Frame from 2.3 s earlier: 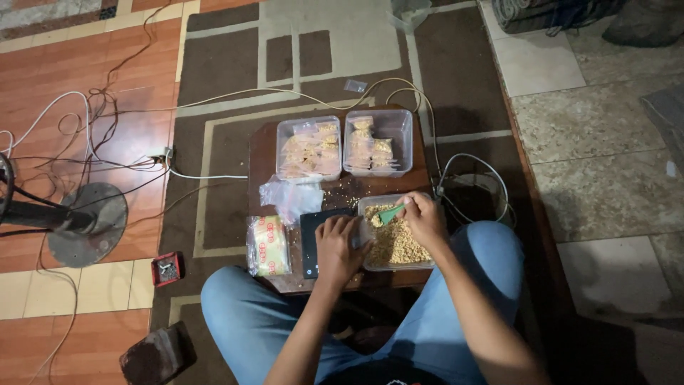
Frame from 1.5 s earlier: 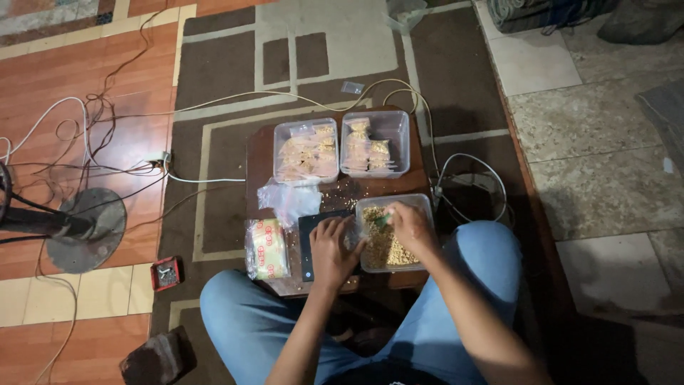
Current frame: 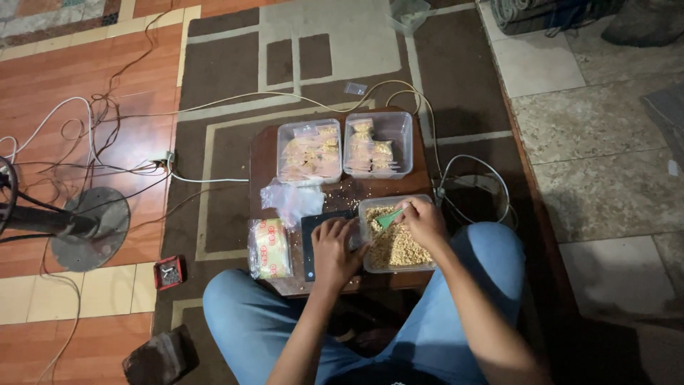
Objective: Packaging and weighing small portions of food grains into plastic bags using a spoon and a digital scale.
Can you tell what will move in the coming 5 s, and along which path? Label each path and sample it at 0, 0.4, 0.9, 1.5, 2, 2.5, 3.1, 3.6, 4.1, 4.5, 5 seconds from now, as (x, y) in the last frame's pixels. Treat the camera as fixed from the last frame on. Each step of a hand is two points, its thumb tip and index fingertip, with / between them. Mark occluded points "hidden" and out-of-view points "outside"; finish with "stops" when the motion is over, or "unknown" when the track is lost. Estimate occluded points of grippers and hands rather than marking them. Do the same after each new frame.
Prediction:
green plastic spoon: (387, 220) (369, 231) (383, 222) (373, 228) (382, 224) (383, 220) (380, 223) (389, 219) (382, 220) (386, 222) (379, 225)
right hand: (405, 206)/(395, 210) (383, 222)/(372, 223) (393, 212)/(388, 215) (387, 220)/(377, 222) (393, 215)/(387, 216) (400, 207)/(391, 210) (390, 218)/(382, 217) (405, 206)/(396, 209) (398, 211)/(389, 212) stops

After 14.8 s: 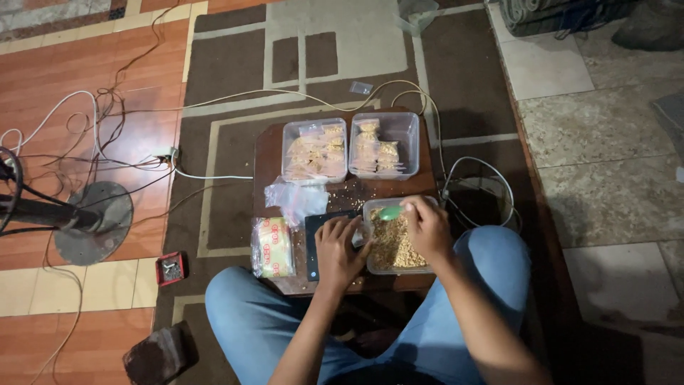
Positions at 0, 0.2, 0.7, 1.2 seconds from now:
green plastic spoon: (391, 213) (382, 229) (393, 216) (371, 226)
right hand: (407, 207)/(398, 208) (393, 221)/(386, 221) (408, 205)/(399, 209) (392, 225)/(379, 223)

